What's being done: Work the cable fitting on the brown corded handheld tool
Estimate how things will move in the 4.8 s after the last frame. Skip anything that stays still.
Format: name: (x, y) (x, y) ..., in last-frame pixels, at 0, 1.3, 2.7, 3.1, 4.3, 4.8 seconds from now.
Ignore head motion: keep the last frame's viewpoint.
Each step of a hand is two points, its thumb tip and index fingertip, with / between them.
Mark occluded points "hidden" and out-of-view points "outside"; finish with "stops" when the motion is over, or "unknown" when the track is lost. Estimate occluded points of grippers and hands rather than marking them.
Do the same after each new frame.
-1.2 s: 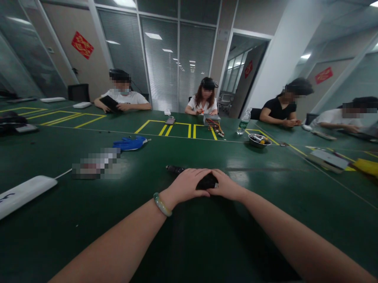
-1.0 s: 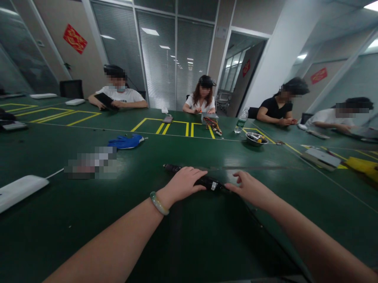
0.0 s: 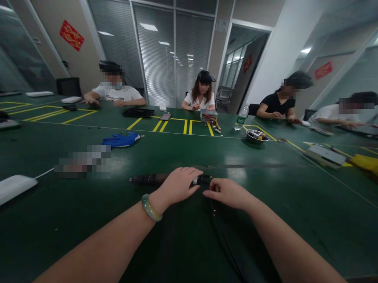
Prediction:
brown corded handheld tool: (165, 180) (165, 180) (164, 179) (163, 179) hidden (316, 179)
left hand: (199, 185)/(203, 173) (200, 186)/(202, 184) (201, 186)/(203, 184) (200, 186)/(202, 182) (206, 199)/(211, 199) (206, 199)/(213, 199)
right hand: (204, 193)/(213, 194) (210, 193)/(210, 190) (206, 184)/(203, 179) (206, 183)/(204, 181) unknown

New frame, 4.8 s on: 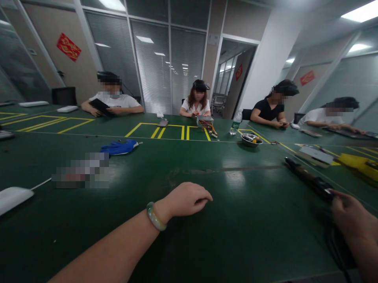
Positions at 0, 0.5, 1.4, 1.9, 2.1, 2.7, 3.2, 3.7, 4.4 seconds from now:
brown corded handheld tool: (308, 178) (272, 177) (191, 175) (168, 178) (167, 178) (167, 184) (166, 188) stops
left hand: (206, 202)/(213, 202) (207, 201)/(213, 201) (202, 184)/(211, 171) (196, 180)/(197, 170) (198, 183)/(197, 173) (200, 189)/(201, 182) (200, 191)/(202, 188) stops

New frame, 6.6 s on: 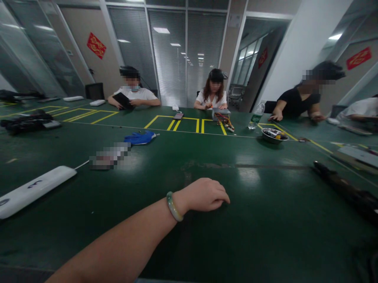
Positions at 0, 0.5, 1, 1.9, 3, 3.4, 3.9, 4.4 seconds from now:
left hand: (223, 202)/(231, 204) (224, 202)/(231, 205) (225, 199)/(234, 200) (211, 169)/(211, 165) (208, 176)/(207, 175) (210, 186)/(212, 183) (213, 187)/(217, 183) (213, 187)/(218, 184)

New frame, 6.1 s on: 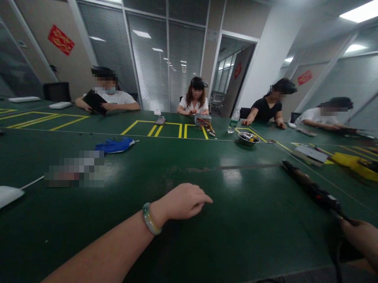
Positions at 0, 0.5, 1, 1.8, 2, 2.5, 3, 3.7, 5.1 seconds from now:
brown corded handheld tool: hidden (300, 177) (296, 177) (176, 179) (179, 181) (173, 187) (173, 191) (167, 181) (167, 181)
left hand: (203, 205)/(213, 204) (204, 206)/(212, 205) (205, 208)/(213, 208) (192, 174)/(193, 164) (196, 177)/(196, 171) (204, 192)/(197, 182) (200, 195)/(207, 179) (198, 188)/(204, 180) (199, 189)/(205, 184)

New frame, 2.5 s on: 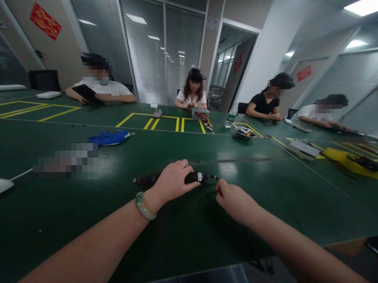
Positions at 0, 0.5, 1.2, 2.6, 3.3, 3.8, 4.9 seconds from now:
brown corded handheld tool: (169, 178) (169, 183) (163, 173) stops
left hand: (200, 183)/(192, 174) (195, 187)/(203, 171) (193, 179)/(200, 172) stops
right hand: (219, 193)/(217, 191) (203, 192)/(206, 195) (208, 178)/(209, 180) (206, 180)/(205, 180) (206, 180)/(205, 180) (205, 178)/(205, 179) (203, 177)/(205, 180)

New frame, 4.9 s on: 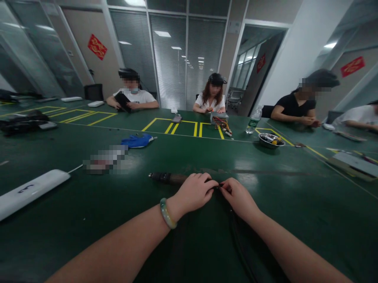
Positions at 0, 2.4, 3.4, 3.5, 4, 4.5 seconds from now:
brown corded handheld tool: (182, 179) hidden (189, 174) (188, 176) (186, 178) (185, 178)
left hand: (214, 190)/(218, 185) (216, 191)/(225, 189) (202, 169)/(203, 166) (203, 170)/(204, 169) (207, 175)/(203, 176) (211, 184)/(214, 174)

